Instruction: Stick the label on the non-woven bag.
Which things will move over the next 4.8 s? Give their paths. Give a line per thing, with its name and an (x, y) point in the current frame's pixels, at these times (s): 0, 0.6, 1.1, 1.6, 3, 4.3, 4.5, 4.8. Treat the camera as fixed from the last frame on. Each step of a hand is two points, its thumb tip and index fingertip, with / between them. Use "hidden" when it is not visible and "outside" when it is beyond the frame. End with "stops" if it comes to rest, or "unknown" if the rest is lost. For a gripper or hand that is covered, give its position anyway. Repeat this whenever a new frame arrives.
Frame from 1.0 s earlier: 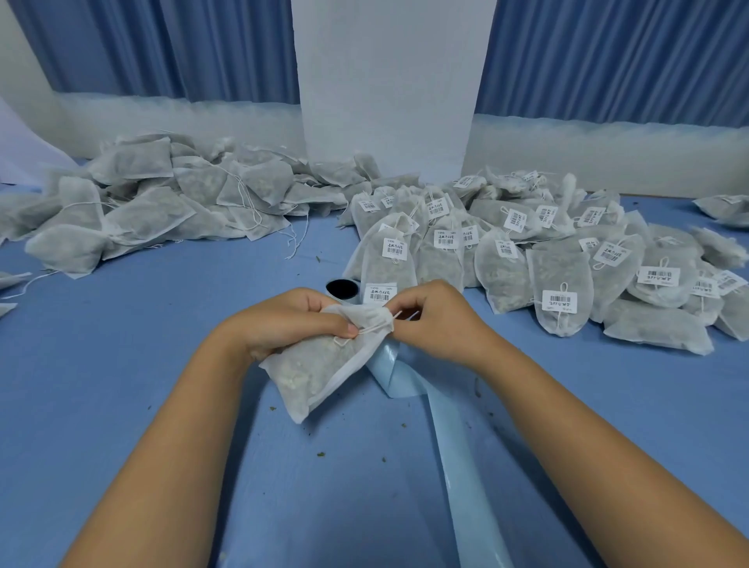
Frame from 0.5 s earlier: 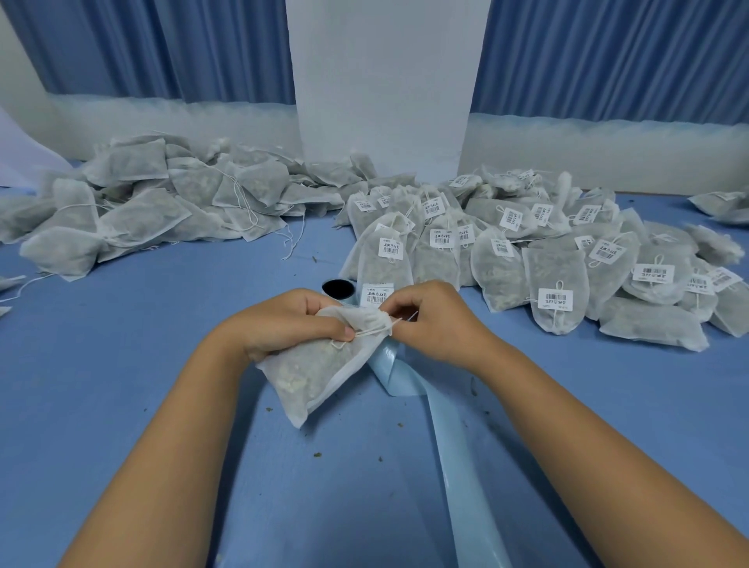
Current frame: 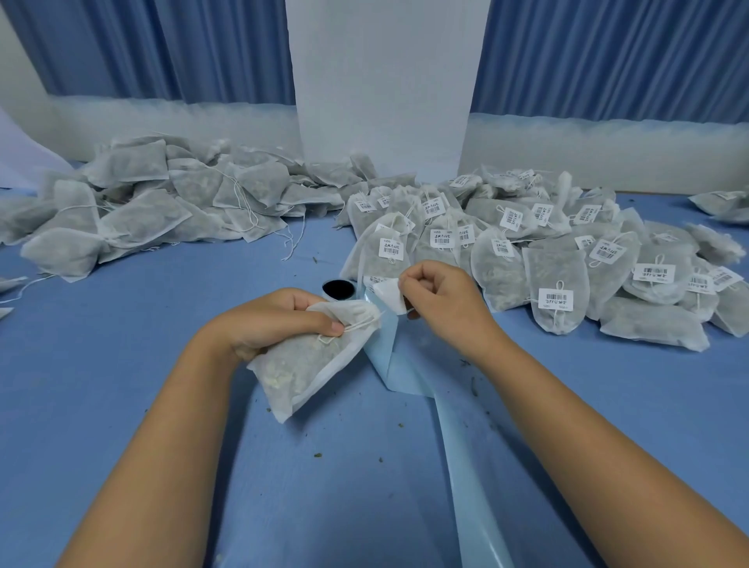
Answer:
filled white non-woven bag: (309, 360) (315, 333) (303, 321) (352, 320) (380, 328) (388, 322) (389, 321) (394, 320)
white barcode label: (390, 295) (382, 297) (411, 270) (392, 269) (381, 276) stops
label roll with light blue backing strip: (396, 372) (395, 371) (367, 372) (372, 390) stops
left hand: (341, 337)/(344, 341) (341, 310)/(353, 309) (326, 293)/(336, 291) (362, 284)/(361, 284) (391, 293)/(380, 299) (377, 266)/(395, 278) (373, 269)/(387, 287) (374, 272)/(384, 290)
right hand: (403, 283)/(399, 295) (389, 290)/(390, 297) (422, 259)/(412, 266) (398, 258)/(391, 263) (389, 282)/(387, 286) (394, 274)/(380, 280) (391, 273)/(381, 282) (389, 279)/(386, 283)

